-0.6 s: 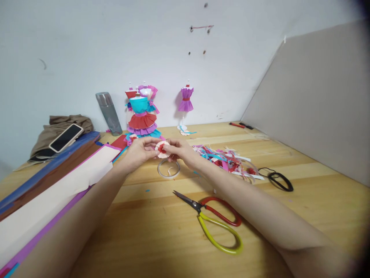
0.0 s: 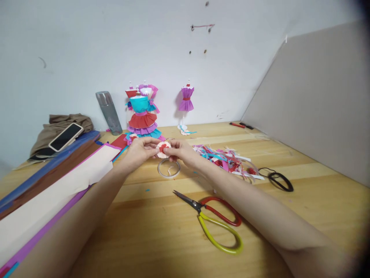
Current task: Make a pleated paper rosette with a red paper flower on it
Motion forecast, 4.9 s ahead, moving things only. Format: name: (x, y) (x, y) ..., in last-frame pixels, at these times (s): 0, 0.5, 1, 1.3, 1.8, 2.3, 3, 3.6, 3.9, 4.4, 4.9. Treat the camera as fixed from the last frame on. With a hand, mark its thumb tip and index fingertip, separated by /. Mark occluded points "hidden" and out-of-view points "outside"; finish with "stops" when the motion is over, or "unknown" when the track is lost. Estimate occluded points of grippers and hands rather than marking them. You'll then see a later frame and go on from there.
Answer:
right hand: (161, 151)/(164, 153) (160, 153)/(163, 153) (161, 152)/(163, 153) (161, 152)/(163, 153) (162, 152)/(164, 155) (160, 152)/(164, 154) (160, 152)/(164, 154) (160, 152)/(164, 154) (161, 149)/(163, 153) (160, 150)/(165, 155) (163, 143)/(166, 153)

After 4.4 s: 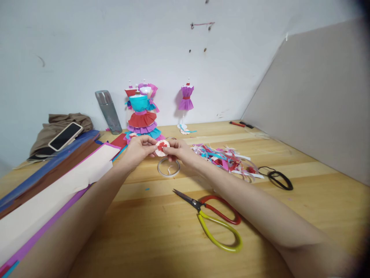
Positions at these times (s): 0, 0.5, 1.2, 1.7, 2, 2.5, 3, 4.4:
left hand: (164, 148)/(157, 145) (164, 148)/(158, 146) (169, 153)/(164, 148) (166, 151)/(161, 147) (167, 151)/(161, 148) (170, 153)/(163, 148) (163, 145)/(157, 147) (166, 153)/(164, 153)
right hand: (160, 149)/(164, 154) (163, 142)/(165, 152) (162, 142)/(166, 151) (163, 152)/(162, 148) (160, 155)/(158, 147) (163, 148)/(166, 149) (160, 150)/(165, 151) (161, 147)/(164, 148)

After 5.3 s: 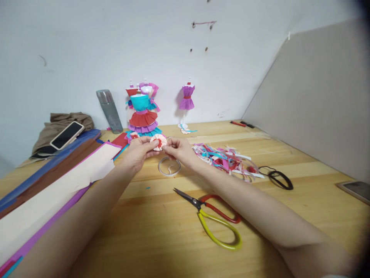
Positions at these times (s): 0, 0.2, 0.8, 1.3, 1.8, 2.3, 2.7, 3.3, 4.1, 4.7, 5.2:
white pleated paper rosette with red flower: (158, 142) (159, 142) (161, 147) (162, 149) (163, 147) (161, 147) (161, 146) (161, 147) (161, 148) (164, 149) (164, 149)
left hand: (162, 141)/(159, 141) (162, 141)/(159, 142) (169, 149)/(162, 146) (170, 152)/(165, 145) (168, 148)/(164, 147) (167, 149)/(163, 147) (167, 148)/(163, 145) (168, 148)/(164, 146) (168, 150)/(163, 145) (168, 151)/(164, 145) (168, 147)/(165, 143)
right hand: (161, 147)/(167, 151) (160, 147)/(166, 152) (165, 143)/(168, 148) (164, 145)/(168, 148) (165, 142)/(169, 145) (164, 144)/(168, 147) (165, 143)/(168, 146) (166, 142)/(169, 146) (163, 145)/(166, 146) (166, 141)/(170, 147) (166, 142)/(170, 146)

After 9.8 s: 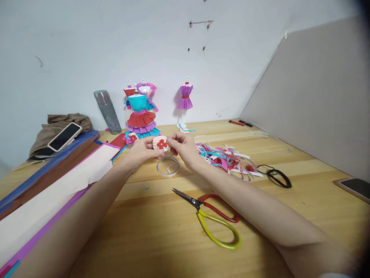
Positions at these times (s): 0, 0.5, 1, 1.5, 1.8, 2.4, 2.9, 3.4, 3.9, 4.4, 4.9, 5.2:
left hand: (168, 152)/(165, 145) (169, 150)/(164, 147) (166, 149)/(164, 148) (160, 138)/(161, 146) (159, 137)/(159, 144) (167, 146)/(164, 149) (163, 141)/(162, 145) (159, 139)/(159, 142) (158, 138)/(157, 141) (164, 143)/(163, 147) (167, 148)/(165, 148) (166, 151)/(164, 148)
right hand: (166, 140)/(169, 144) (166, 140)/(168, 145) (166, 140)/(169, 145) (166, 140)/(169, 145) (166, 140)/(168, 145) (163, 140)/(166, 145) (161, 141)/(166, 147) (158, 147)/(163, 149) (157, 151)/(163, 153) (159, 145)/(166, 150) (161, 142)/(168, 149) (161, 141)/(167, 149)

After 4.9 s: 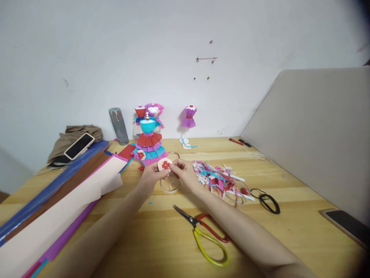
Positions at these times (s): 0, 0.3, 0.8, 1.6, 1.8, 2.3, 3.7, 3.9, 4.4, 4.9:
white pleated paper rosette with red flower: (165, 165) (164, 166) (166, 165) (160, 162) (161, 163) (164, 167) (169, 173) stops
scissors with red and yellow handles: (198, 226) (198, 226) (198, 226) (197, 228) (196, 219) (201, 174) (190, 178) stops
left hand: (172, 170)/(170, 168) (171, 172)/(169, 168) (171, 167)/(170, 165) (167, 163)/(165, 163) (167, 165)/(165, 165) (168, 171)/(169, 170) (175, 177)/(177, 179) (175, 177)/(176, 179) (174, 177)/(177, 176) (173, 178)/(173, 180)
right hand: (167, 164)/(172, 170) (168, 164)/(172, 170) (167, 164)/(172, 169) (203, 230)/(181, 213) (205, 222)/(190, 214) (195, 183)/(188, 172) (183, 194)/(178, 172) (183, 196)/(177, 172) (183, 193)/(178, 173) (183, 193)/(179, 176)

